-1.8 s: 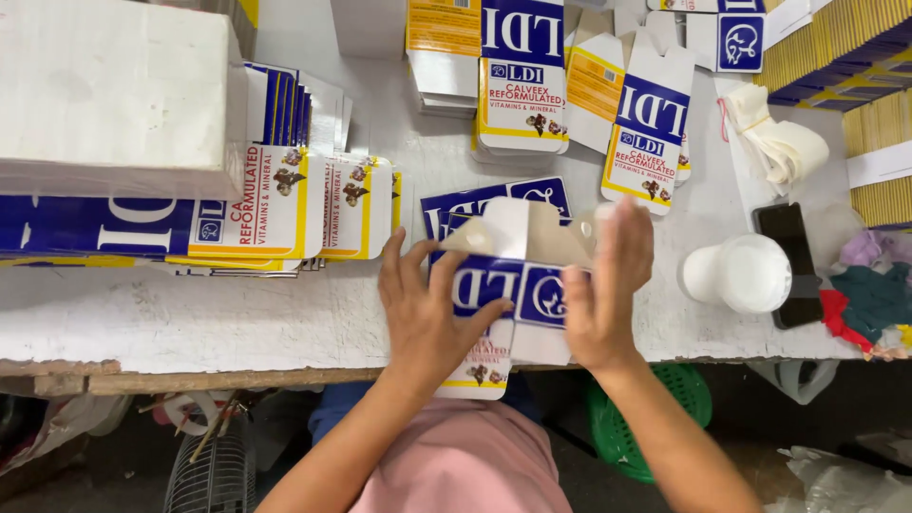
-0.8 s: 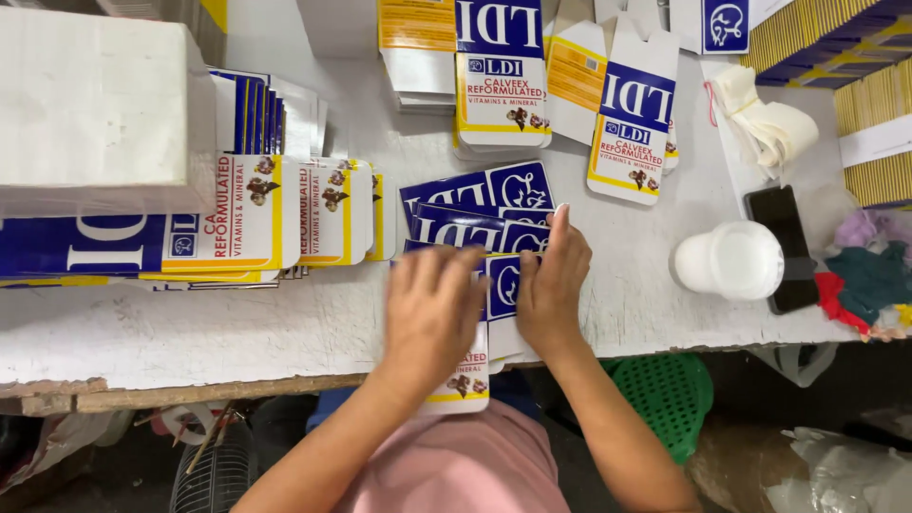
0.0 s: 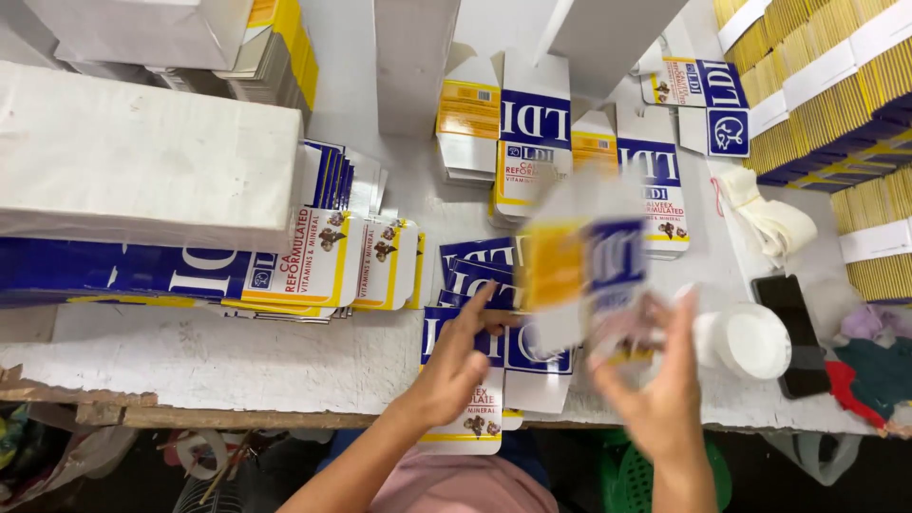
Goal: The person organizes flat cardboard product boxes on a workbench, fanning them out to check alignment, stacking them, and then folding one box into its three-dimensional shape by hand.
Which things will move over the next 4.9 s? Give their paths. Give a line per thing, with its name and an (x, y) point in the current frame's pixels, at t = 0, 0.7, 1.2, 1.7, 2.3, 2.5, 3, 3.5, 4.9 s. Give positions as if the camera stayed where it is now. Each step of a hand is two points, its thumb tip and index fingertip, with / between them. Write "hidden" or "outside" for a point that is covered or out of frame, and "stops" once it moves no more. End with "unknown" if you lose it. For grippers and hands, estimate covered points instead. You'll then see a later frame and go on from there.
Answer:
blue, white and yellow LDI carton: (591, 268) (564, 407) (539, 420) (491, 375) (508, 346) (516, 332) (529, 336) (525, 337) (526, 359)
left hand: (492, 348)/(493, 286) (521, 348)/(504, 303) (500, 353)/(483, 326) (477, 340)/(477, 310) (506, 363)/(448, 294) (514, 353)/(453, 286) (523, 365)/(473, 285) (513, 365)/(471, 291) (500, 330)/(485, 301)
right hand: (609, 351)/(704, 283) (633, 404)/(613, 309) (589, 427)/(567, 295) (556, 325)/(580, 285) (555, 339)/(614, 265) (551, 326)/(623, 273) (706, 367)/(748, 342) (715, 368)/(748, 346) (613, 318)/(636, 280)

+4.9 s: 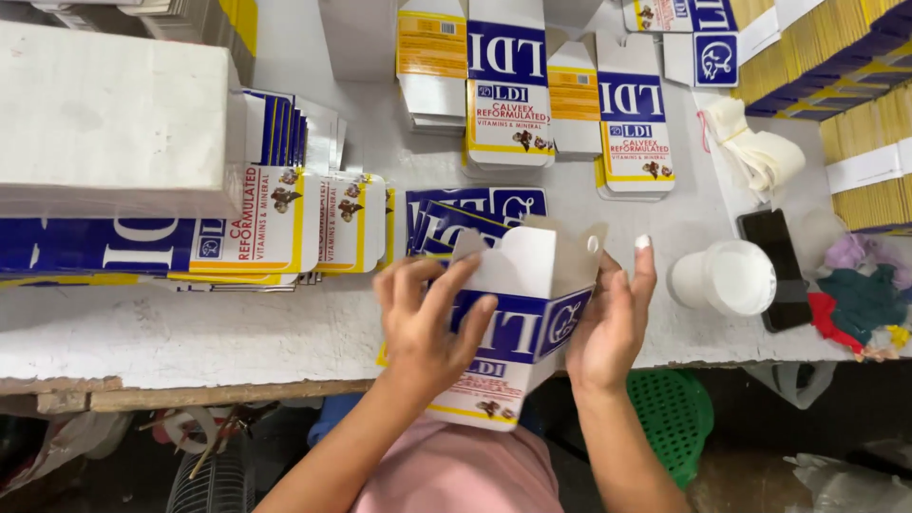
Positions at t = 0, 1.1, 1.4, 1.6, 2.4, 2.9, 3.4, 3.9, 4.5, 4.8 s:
blue, white and yellow LDI carton: (516, 325) (454, 337) (454, 337) (454, 337) hidden hidden hidden hidden hidden hidden
blue, white and yellow LDI carton: (613, 114) (655, 83) (536, 260) (569, 270) (474, 335) (495, 299) (479, 296) (511, 321) (483, 296) (484, 306)
left hand: (488, 295)/(471, 266) (502, 310)/(512, 262) (473, 278)/(481, 250) (480, 277)/(488, 269) (439, 281)/(452, 268) (500, 320)/(450, 249) (498, 316)/(442, 251) (493, 301)/(470, 266) (487, 297)/(509, 257) (490, 300)/(513, 262)
right hand: (607, 278)/(631, 237) (658, 154)/(760, 134) (570, 335)/(653, 237) (636, 301)/(697, 230) (529, 310)/(558, 254) (570, 275)/(595, 222) (495, 278)/(483, 239) (600, 278)/(637, 233) (548, 229)/(604, 178) (615, 166)/(714, 117)

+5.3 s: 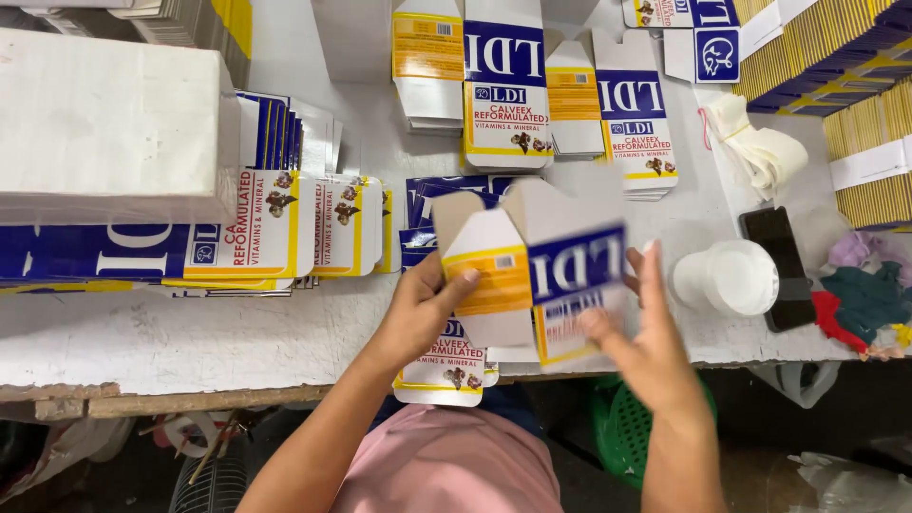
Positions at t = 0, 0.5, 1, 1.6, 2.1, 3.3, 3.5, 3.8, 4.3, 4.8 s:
blue, white and yellow LDI carton: (534, 271) (490, 299) (490, 308) (523, 293) (522, 290) (503, 293) (523, 316) (498, 316) (488, 299) (488, 299)
blue, white and yellow LDI carton: (616, 111) (616, 111) (616, 111) (616, 111) (616, 111) (616, 111) (616, 111) (616, 111) (614, 107) (518, 264)
left hand: (475, 274)/(483, 253) (458, 271)/(474, 251) (453, 289)/(438, 234) (510, 320)/(459, 241) (506, 315)/(456, 246) (499, 300)/(461, 264) (501, 289)/(493, 265) (470, 263)/(464, 264) (483, 300)/(516, 265) (470, 274)/(477, 249)
right hand: (586, 323)/(649, 243) (546, 288)/(632, 225) (545, 291)/(601, 220) (696, 310)/(747, 281) (708, 312)/(741, 291) (546, 279)/(580, 230) (614, 276)/(646, 237) (568, 259)/(586, 219) (604, 161)/(695, 111) (561, 328)/(651, 233)

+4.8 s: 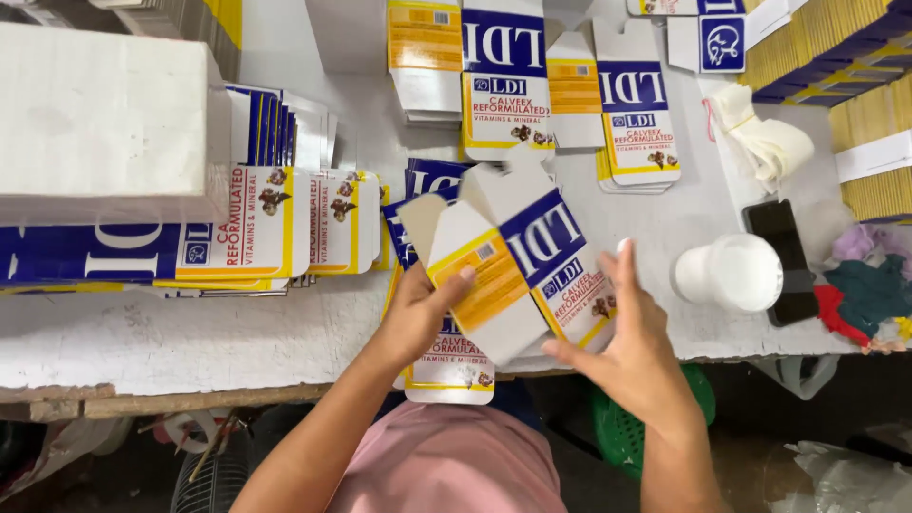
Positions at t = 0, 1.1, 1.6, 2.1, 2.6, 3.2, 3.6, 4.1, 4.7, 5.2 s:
blue, white and yellow LDI carton: (516, 264) (498, 294) (500, 292) (493, 298) (486, 333) (479, 322) (479, 322) (479, 322) hidden hidden
blue, white and yellow LDI carton: (616, 105) (616, 105) (616, 105) (616, 105) (616, 105) (616, 105) (616, 105) (565, 224) (511, 357) (476, 339)
left hand: (466, 275)/(474, 248) (483, 296)/(437, 231) (497, 306)/(445, 246) (490, 304)/(442, 258) (456, 271)/(452, 273) (490, 313)/(519, 286) (484, 319)/(525, 281) (493, 302)/(494, 251) (503, 318)/(494, 266) (450, 299)/(445, 263)
right hand: (561, 329)/(654, 232) (545, 278)/(608, 205) (578, 259)/(578, 229) (511, 281)/(510, 238) (559, 269)/(568, 226) (470, 211)/(486, 146) (589, 150)/(646, 83) (576, 306)/(664, 208) (586, 334)/(617, 224) (541, 303)/(565, 243)

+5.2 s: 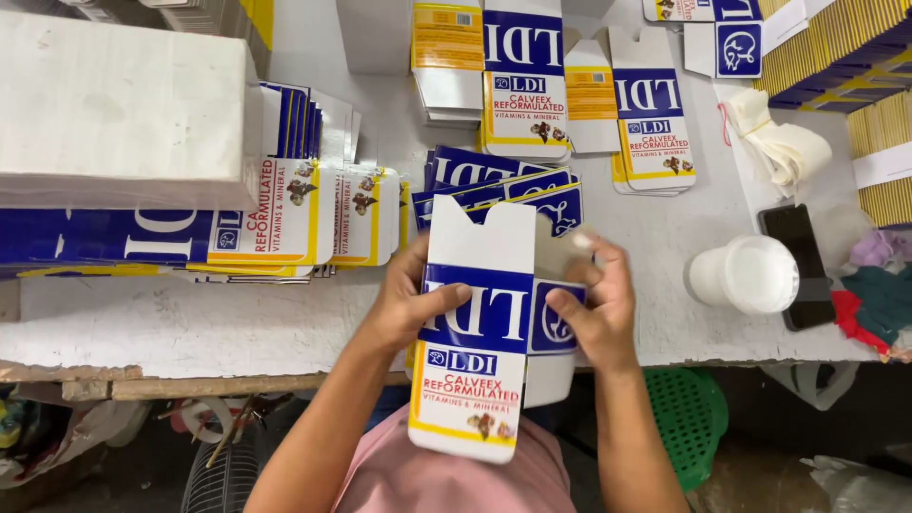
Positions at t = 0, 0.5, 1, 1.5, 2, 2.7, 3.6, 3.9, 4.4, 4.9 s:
blue, white and yellow LDI carton: (492, 325) (526, 288) (536, 291) (526, 291) (497, 285) (501, 303) (502, 300) (502, 300) hidden hidden
blue, white and yellow LDI carton: (633, 108) (633, 108) (633, 108) (633, 108) (633, 108) (633, 108) (631, 116) (561, 281) (497, 300) (514, 292)
left hand: (467, 288)/(462, 254) (525, 312)/(478, 235) (523, 310)/(475, 238) (517, 310)/(475, 241) (516, 302)/(466, 242) (485, 270)/(458, 247) (504, 301)/(498, 236) (493, 276)/(492, 258) (461, 267)/(469, 232) (510, 306)/(463, 234)
right hand: (555, 295)/(579, 239) (675, 285)/(748, 246) (726, 314)/(771, 290) (605, 270)/(602, 242) (513, 269)/(493, 240) (566, 258)/(587, 222) (633, 233)/(746, 168) (629, 310)/(705, 225) (535, 309)/(639, 231) (565, 278)/(623, 213)

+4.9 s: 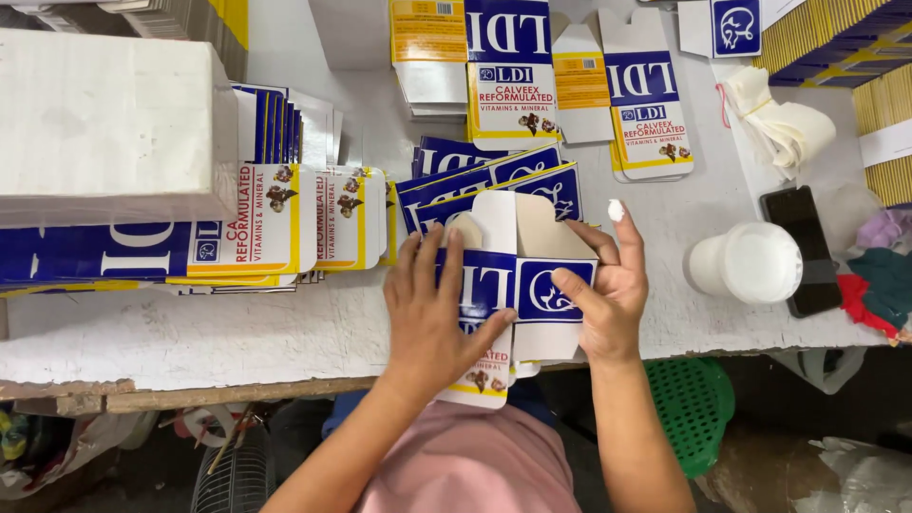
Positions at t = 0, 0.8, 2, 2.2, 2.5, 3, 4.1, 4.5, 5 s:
blue, white and yellow LDI carton: (624, 94) (624, 94) (619, 96) (641, 76) (535, 263) (521, 327) (497, 363) (485, 328) (506, 299)
left hand: (503, 306)/(451, 234) (501, 304)/(444, 247) (495, 312)/(532, 276) (519, 315)/(518, 264) (483, 284)/(493, 251) (496, 309)/(493, 265) (428, 274)/(462, 305) (443, 303)/(442, 244) (512, 319)/(442, 241)
right hand: (559, 274)/(616, 205) (483, 277)/(476, 237) (614, 153)/(714, 91) (660, 140)/(764, 102) (589, 328)/(671, 227) (574, 340)/(633, 220) (561, 341)/(561, 260) (557, 301)/(598, 226) (554, 278)/(651, 220)

